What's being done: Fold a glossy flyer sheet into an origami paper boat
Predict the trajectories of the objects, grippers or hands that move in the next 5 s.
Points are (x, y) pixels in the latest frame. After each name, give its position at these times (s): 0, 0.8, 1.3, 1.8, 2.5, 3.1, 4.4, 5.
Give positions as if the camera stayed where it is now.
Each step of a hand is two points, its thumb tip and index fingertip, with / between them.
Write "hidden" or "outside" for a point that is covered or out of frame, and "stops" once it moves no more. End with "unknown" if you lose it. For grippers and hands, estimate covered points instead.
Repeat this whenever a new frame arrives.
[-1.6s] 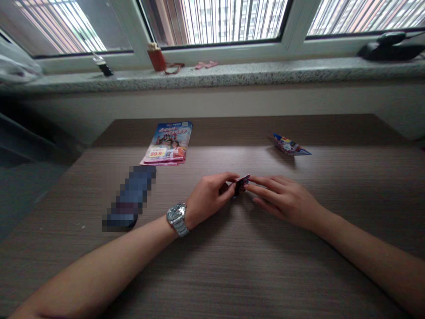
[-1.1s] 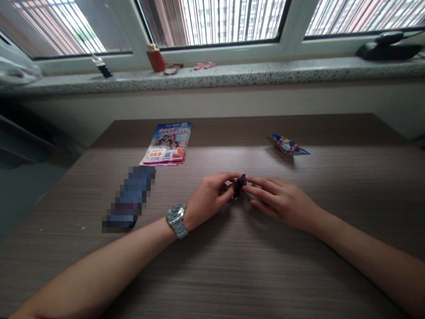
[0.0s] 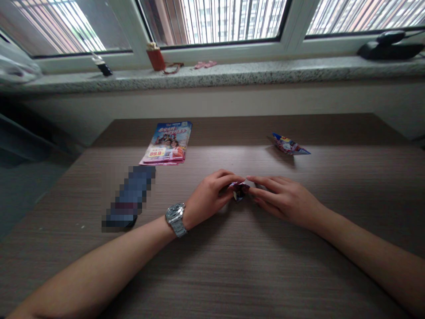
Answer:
left hand: (235, 190)/(246, 183) (235, 193)/(249, 189) (238, 200)/(247, 194) (241, 199)/(245, 195) (243, 201)/(240, 182) (248, 207)/(251, 187) (246, 189)/(244, 188) (245, 188)/(243, 188)
right hand: (259, 200)/(246, 190) (261, 203)/(248, 195) (259, 204)/(243, 192) (258, 204)/(243, 194) (255, 197)/(245, 192) (254, 196)/(252, 196) (250, 206)/(248, 202) (252, 201)/(247, 201)

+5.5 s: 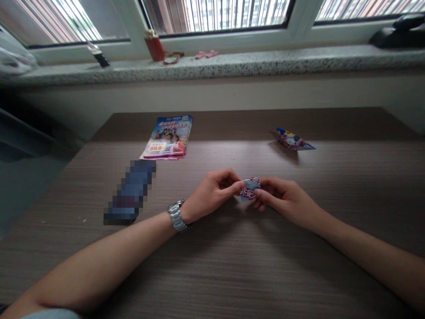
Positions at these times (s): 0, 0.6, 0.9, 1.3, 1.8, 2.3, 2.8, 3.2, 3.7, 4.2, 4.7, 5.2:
folded glossy flyer sheet: (250, 189) (249, 190) (249, 193) (248, 197) (248, 199) (251, 202) (252, 189) (252, 187) (253, 185) (248, 184) stops
left hand: (247, 186)/(243, 190) (245, 182)/(240, 191) (245, 185)/(242, 191) (248, 190)/(248, 191) (249, 192)/(248, 194) (251, 192)/(249, 196) (250, 190)/(248, 185) (249, 189)/(247, 183) (250, 190)/(249, 186) (242, 189)/(245, 175) (246, 211)/(254, 190) (245, 213)/(252, 188)
right hand: (255, 194)/(249, 193) (255, 195)/(248, 195) (254, 197)/(246, 198) (253, 201)/(245, 201) (253, 196)/(248, 199) (256, 193)/(254, 199) (258, 184)/(256, 188) (253, 196)/(252, 197) (254, 193)/(253, 191) (256, 189)/(251, 181) (258, 188)/(247, 176) (258, 189)/(246, 176)

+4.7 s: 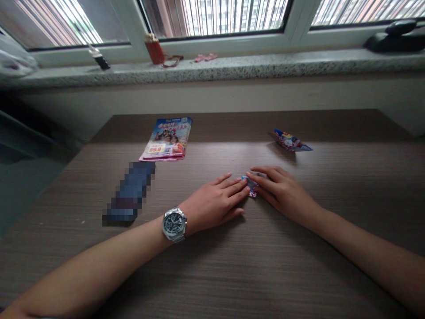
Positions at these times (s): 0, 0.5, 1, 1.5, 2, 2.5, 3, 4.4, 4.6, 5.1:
folded glossy flyer sheet: (250, 186) (248, 186) (248, 186) (249, 187) (250, 187) (250, 187) (249, 187) (249, 191) (248, 194) (250, 198)
left hand: (245, 212)/(252, 191) (244, 214)/(250, 189) (243, 217)/(253, 190) (238, 216)/(251, 191) (236, 212)/(251, 191) (237, 210)/(250, 190) (237, 209)/(251, 191) (246, 190)/(244, 189) (247, 191)/(247, 190) (250, 196)/(249, 194)
right hand: (257, 189)/(245, 177) (256, 190)/(245, 177) (255, 193)/(245, 176) (254, 194)/(245, 177) (256, 195)/(244, 176) (261, 200)/(250, 175) (258, 191)/(247, 176) (253, 196)/(252, 185) (253, 198)/(251, 188) (254, 194)/(251, 193)

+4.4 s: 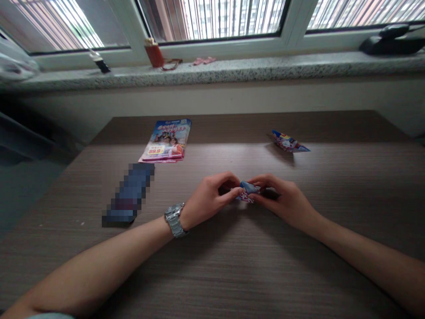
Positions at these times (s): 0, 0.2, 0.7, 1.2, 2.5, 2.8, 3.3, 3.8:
folded glossy flyer sheet: (247, 191) (246, 195) (248, 199) (248, 196) (243, 188) (246, 188) (244, 188) (245, 183)
left hand: (244, 191)/(242, 190) (245, 192)/(245, 191) (248, 197)/(247, 195) (246, 191)/(244, 190) (232, 185)/(237, 184) (235, 194)/(237, 188) (238, 196)/(234, 191) (232, 189)/(229, 188)
right hand: (251, 197)/(250, 186) (251, 198)/(249, 189) (252, 195)/(250, 194) (254, 191)/(252, 191) (259, 192)/(251, 189) (258, 196)/(254, 191) (258, 194)/(253, 190) (261, 188)/(261, 187)

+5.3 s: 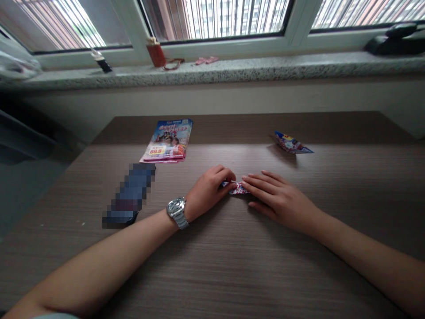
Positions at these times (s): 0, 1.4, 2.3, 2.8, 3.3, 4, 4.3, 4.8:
folded glossy flyer sheet: (240, 188) (247, 186) (250, 194) (249, 199) (251, 201) (249, 195) (248, 195) (248, 190)
left hand: (236, 185)/(234, 184) (240, 190)/(244, 186) (246, 192)/(245, 194) (247, 194)/(246, 198) (251, 197)/(249, 200) (246, 192)/(243, 195) (245, 192)/(242, 194) (242, 187)/(243, 187)
right hand: (253, 203)/(242, 186) (259, 193)/(248, 185) (257, 194)/(251, 197) (253, 196)/(252, 199) (254, 198)/(254, 205) (254, 193)/(250, 198) (255, 195)/(251, 197) (260, 190)/(257, 195)

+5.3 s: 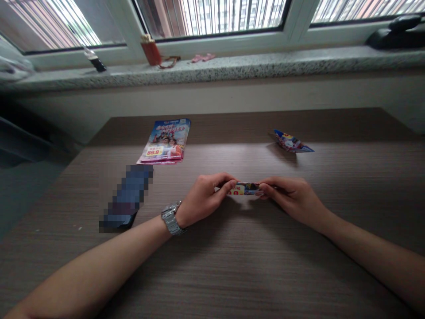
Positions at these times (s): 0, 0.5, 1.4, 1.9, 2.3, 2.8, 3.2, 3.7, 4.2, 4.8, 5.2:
left hand: (236, 185)/(240, 187) (241, 189)/(241, 191) (244, 207)/(250, 185) (247, 212)/(251, 183) (247, 213)/(250, 183) (246, 213)/(250, 184) (245, 212)/(251, 184) (246, 214)/(250, 182) (237, 213)/(241, 184) (243, 215)/(237, 184) (242, 210)/(233, 184)
right hand: (261, 189)/(254, 192) (262, 188)/(258, 192) (261, 184)/(253, 176) (251, 201)/(244, 173) (250, 203)/(245, 175) (262, 201)/(256, 172) (270, 198)/(264, 170) (253, 206)/(247, 175) stops

